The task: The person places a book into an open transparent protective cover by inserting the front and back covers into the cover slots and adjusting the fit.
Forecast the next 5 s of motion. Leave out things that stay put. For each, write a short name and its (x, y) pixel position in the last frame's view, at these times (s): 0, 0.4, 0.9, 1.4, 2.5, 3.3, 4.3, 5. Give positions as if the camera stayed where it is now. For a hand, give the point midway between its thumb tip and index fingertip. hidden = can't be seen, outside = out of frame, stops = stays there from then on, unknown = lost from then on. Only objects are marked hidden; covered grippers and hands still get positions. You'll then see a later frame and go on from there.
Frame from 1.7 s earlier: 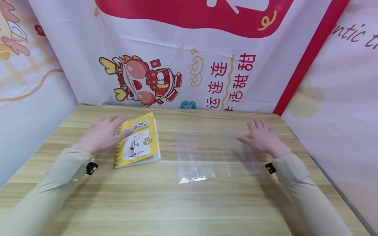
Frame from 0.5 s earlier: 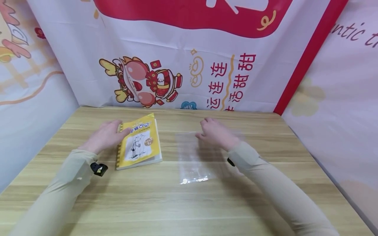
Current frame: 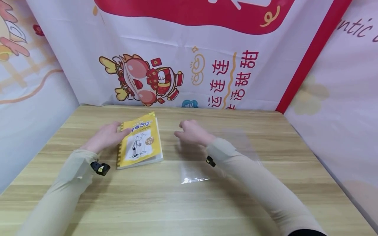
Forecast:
left hand: (124, 126) (124, 128) (124, 130) (124, 132) (131, 135) (133, 131) stops
right hand: (174, 131) (167, 134) (161, 132) (158, 129) (158, 130) (157, 130) (155, 133) (151, 136)

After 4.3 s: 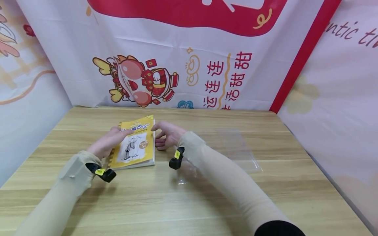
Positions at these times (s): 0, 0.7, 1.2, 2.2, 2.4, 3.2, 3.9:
yellow paperback book: (133, 144) (132, 144) (134, 146) (137, 136) (138, 135) (147, 129) (159, 130)
left hand: (126, 130) (128, 132) (129, 132) (123, 129) (123, 127) (130, 126) (140, 128)
right hand: (151, 134) (147, 137) (146, 140) (149, 129) (150, 128) (158, 124) (169, 124)

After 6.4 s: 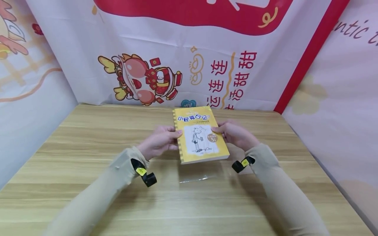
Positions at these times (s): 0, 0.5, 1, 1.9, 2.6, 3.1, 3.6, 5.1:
yellow paperback book: (199, 134) (210, 138) (222, 138) (233, 145) (235, 147) (235, 149) (231, 149) (230, 153)
left hand: (182, 131) (192, 134) (205, 135) (215, 141) (214, 146) (213, 145) (209, 146) (207, 148)
right hand: (207, 129) (216, 133) (229, 133) (241, 140) (242, 144) (243, 146) (240, 146) (241, 152)

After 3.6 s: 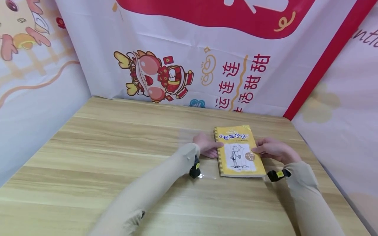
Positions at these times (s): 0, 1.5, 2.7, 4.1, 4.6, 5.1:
right hand: (247, 148) (248, 155) (248, 155) (249, 141) (247, 140) (240, 137)

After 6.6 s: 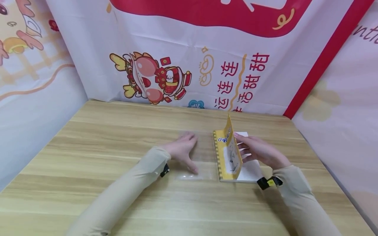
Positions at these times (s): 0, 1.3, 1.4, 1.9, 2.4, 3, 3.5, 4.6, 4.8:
right hand: (230, 139) (228, 139) (228, 138) (225, 138) (222, 139) (219, 139) (220, 140) (216, 144) (215, 147)

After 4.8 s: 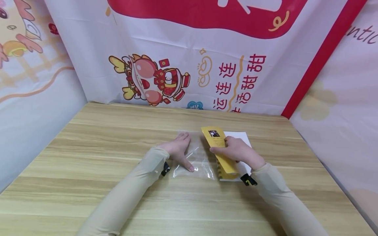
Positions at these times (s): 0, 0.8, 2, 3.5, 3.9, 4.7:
right hand: (214, 147) (211, 147) (210, 152) (210, 153) (208, 153) (213, 162)

